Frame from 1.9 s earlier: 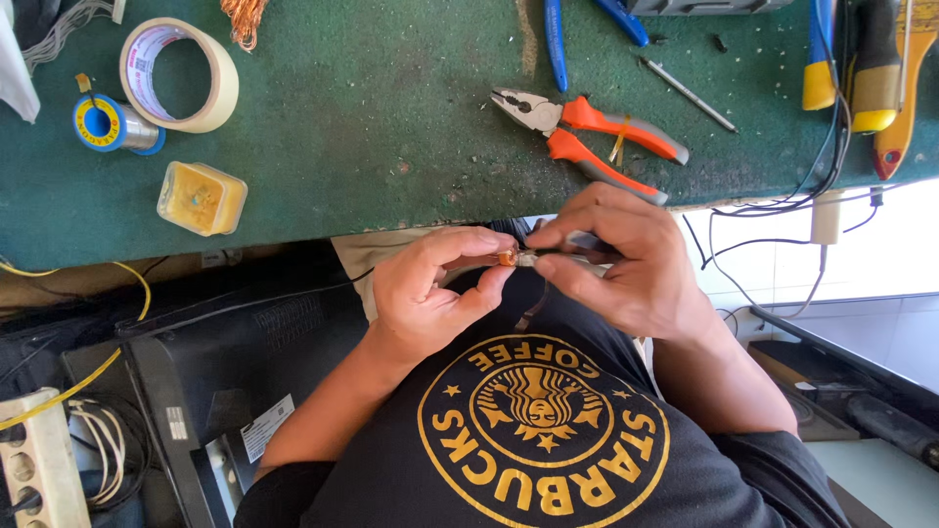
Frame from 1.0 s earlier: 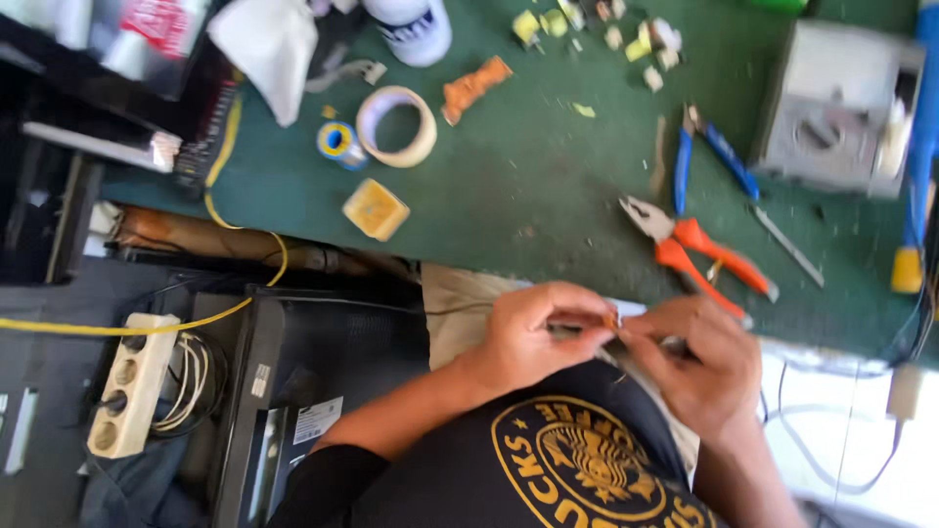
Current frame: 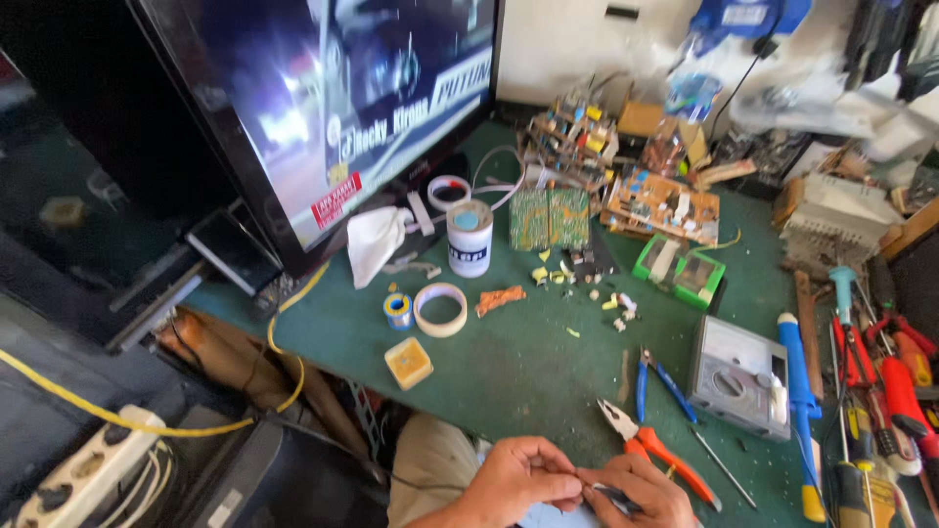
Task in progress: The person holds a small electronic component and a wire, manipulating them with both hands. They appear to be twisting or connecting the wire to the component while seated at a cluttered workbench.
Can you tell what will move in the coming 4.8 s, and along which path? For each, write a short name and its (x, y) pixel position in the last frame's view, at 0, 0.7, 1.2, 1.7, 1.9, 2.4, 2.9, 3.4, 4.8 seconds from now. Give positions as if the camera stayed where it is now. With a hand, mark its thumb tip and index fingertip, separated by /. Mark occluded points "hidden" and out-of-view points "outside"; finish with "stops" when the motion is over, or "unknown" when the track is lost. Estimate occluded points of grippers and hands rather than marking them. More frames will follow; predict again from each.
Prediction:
small copper wire coil: (582, 478) (574, 458) (579, 460) (579, 470) (572, 468) (558, 448) (565, 447) (572, 453) (522, 438)
black tweezers: (616, 499) (603, 491) (608, 484) hidden hidden hidden hidden (635, 504) (598, 368)
blue-handled wire cutters: (657, 384) (657, 384) (657, 384) (657, 384) (657, 384) (657, 384) (657, 384) (657, 384) (657, 356)
left hand: (576, 487)/(570, 476) (569, 449)/(567, 460) (570, 458)/(578, 448) (571, 468)/(579, 461) (567, 468)/(571, 461) (570, 467)/(560, 441) (568, 460)/(558, 436) (575, 463)/(570, 442) (531, 454)/(527, 435)
right hand: (586, 488)/(582, 477) (581, 474)/(584, 462) (595, 463)/(595, 475) (612, 467)/(609, 475) (606, 463)/(603, 469) (579, 470)/(593, 450) (624, 471)/(618, 475) (598, 476)/(603, 471) (671, 369)/(676, 347)

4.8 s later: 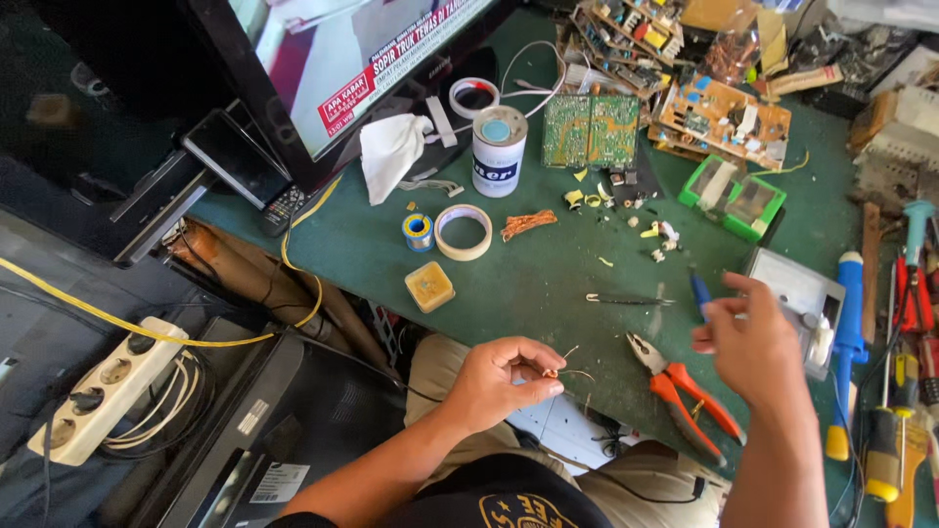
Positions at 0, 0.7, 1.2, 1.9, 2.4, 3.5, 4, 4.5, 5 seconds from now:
small copper wire coil: (550, 373) (576, 386) (561, 390) (577, 401) (573, 388) (604, 409) (607, 413) (593, 389) (598, 405)
blue-handled wire cutters: (701, 293) (647, 406) (643, 407) (631, 419) (716, 389) (737, 362) stops
left hand: (559, 388)/(555, 370) (585, 406)/(593, 378) (569, 409)/(578, 379) (586, 422)/(592, 389) (580, 408)/(573, 374) (594, 427)/(592, 402) (593, 423)/(597, 402) (579, 398)/(579, 387) (596, 418)/(589, 399)
right hand: (715, 308)/(723, 284) (678, 425)/(651, 398) (647, 420)/(633, 402) (629, 412)/(632, 431) (716, 393)/(730, 392) (626, 404)/(623, 405) (633, 404)/(629, 405) (605, 395)/(614, 397) (616, 423)/(630, 428)

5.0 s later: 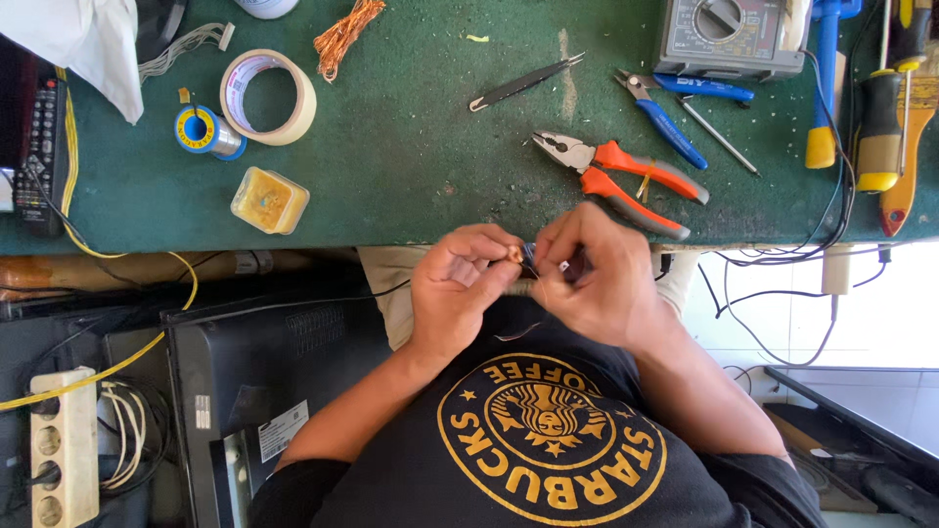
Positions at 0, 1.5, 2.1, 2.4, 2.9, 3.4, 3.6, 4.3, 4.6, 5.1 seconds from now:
small copper wire coil: (515, 254) (518, 265) (512, 273) (524, 262) (511, 282) (506, 324) (515, 339) (517, 312) (509, 264) (502, 243)
left hand: (518, 268)/(502, 252) (519, 278)/(511, 261) (513, 278)/(505, 265) (523, 267)/(514, 256) (510, 292)/(498, 283) (509, 328)/(509, 303) (518, 343)/(515, 323) (520, 321)/(507, 304) (512, 278)/(500, 263) (500, 253)/(487, 243)
right hand: (539, 266)/(552, 269) (550, 273)/(550, 261) (533, 269)/(528, 270) (552, 265)/(554, 258) (535, 290)/(536, 285) (520, 340)/(512, 338) (527, 360)/(519, 357) (526, 325)/(523, 317) (528, 275)/(528, 260) (518, 244)/(514, 240)

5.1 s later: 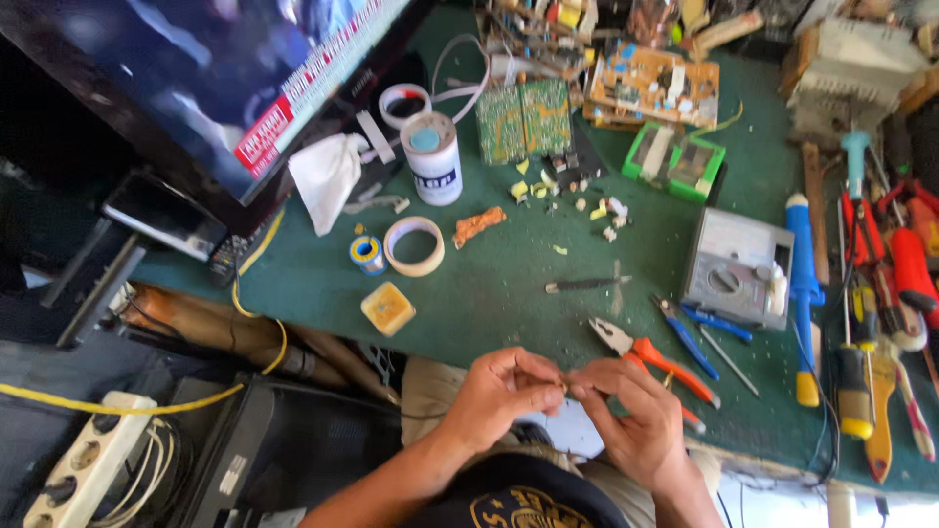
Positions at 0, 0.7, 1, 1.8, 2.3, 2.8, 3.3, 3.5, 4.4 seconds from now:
small copper wire coil: (565, 387) (560, 369) (569, 390) (569, 378) (567, 377) (560, 378) (566, 388) (555, 371) (561, 378)
left hand: (560, 396)/(550, 386) (561, 385)/(550, 374) (564, 395)/(558, 383) (564, 397)/(562, 373) (568, 394)/(563, 368) (559, 394)/(558, 373) (564, 401)/(564, 381) (557, 387)/(550, 370) (562, 394)/(549, 379)
right hand: (580, 389)/(577, 385) (589, 387)/(582, 372) (611, 384)/(602, 382) (589, 386)/(577, 379) (578, 390)/(574, 381) (576, 393)/(566, 379) (576, 399)/(577, 385) (569, 392)/(583, 358) (587, 382)/(596, 379)

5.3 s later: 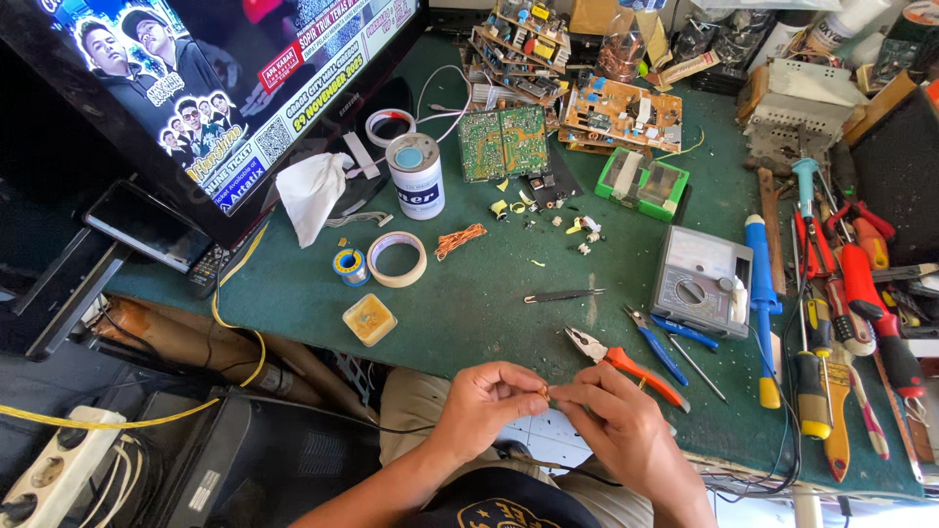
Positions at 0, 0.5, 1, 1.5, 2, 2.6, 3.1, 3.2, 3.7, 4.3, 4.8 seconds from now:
small copper wire coil: (544, 392) (547, 394) (549, 393) (544, 393) (545, 397) (546, 398) (531, 391) (530, 390) (528, 377) (549, 396) (541, 390)
left hand: (545, 406)/(539, 391) (547, 407)/(541, 394) (549, 404)/(543, 393) (544, 404)/(541, 394) (544, 409)/(539, 399) (544, 413)/(540, 401) (529, 400)/(527, 379) (527, 400)/(524, 381) (526, 389)/(524, 371) (543, 409)/(542, 391) (546, 402)/(541, 383)
right hand: (566, 404)/(553, 394) (563, 403)/(553, 395) (563, 400)/(558, 401) (567, 397)/(562, 393) (568, 402)/(560, 400) (568, 409)/(553, 395) (554, 398)/(568, 357) (545, 399)/(559, 369) (576, 397)/(575, 393) (565, 392)/(561, 394) (566, 395)/(557, 388)

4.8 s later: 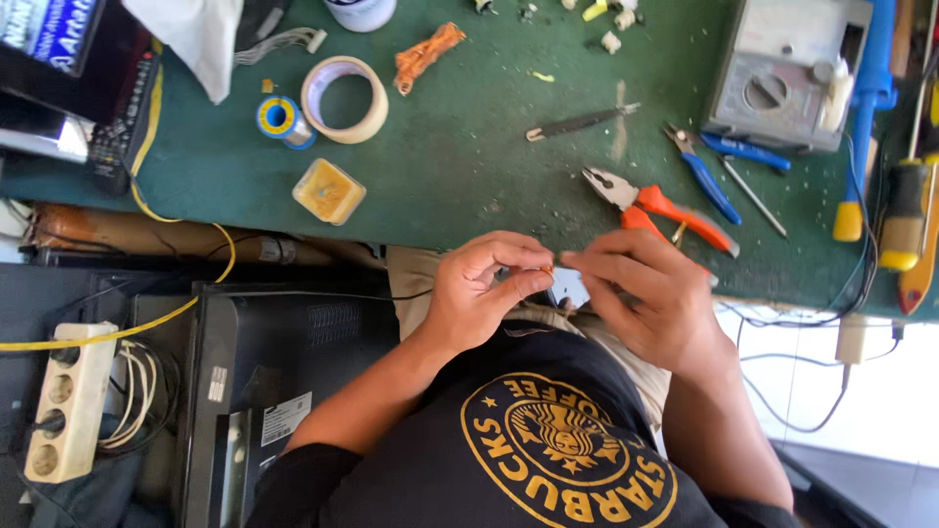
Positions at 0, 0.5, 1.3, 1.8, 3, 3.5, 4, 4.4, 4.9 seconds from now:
small copper wire coil: (549, 268) (553, 275) (535, 254) (545, 265) (549, 273) (525, 261) (529, 257) (562, 280) (561, 281)
left hand: (556, 282)/(548, 260) (557, 288)/(548, 272) (531, 265)/(527, 249) (541, 273)/(536, 260) (542, 283)/(543, 265) (515, 270)/(518, 260) (523, 263)/(527, 248) (552, 287)/(552, 270) (553, 286)/(551, 271)
right hand: (581, 274)/(570, 267) (560, 274)/(562, 268) (551, 276)/(558, 241) (573, 308)/(580, 306) (601, 269)/(602, 266) (644, 268)/(639, 265) (622, 273)/(634, 248) (576, 281)/(577, 275) (571, 283)/(578, 265)

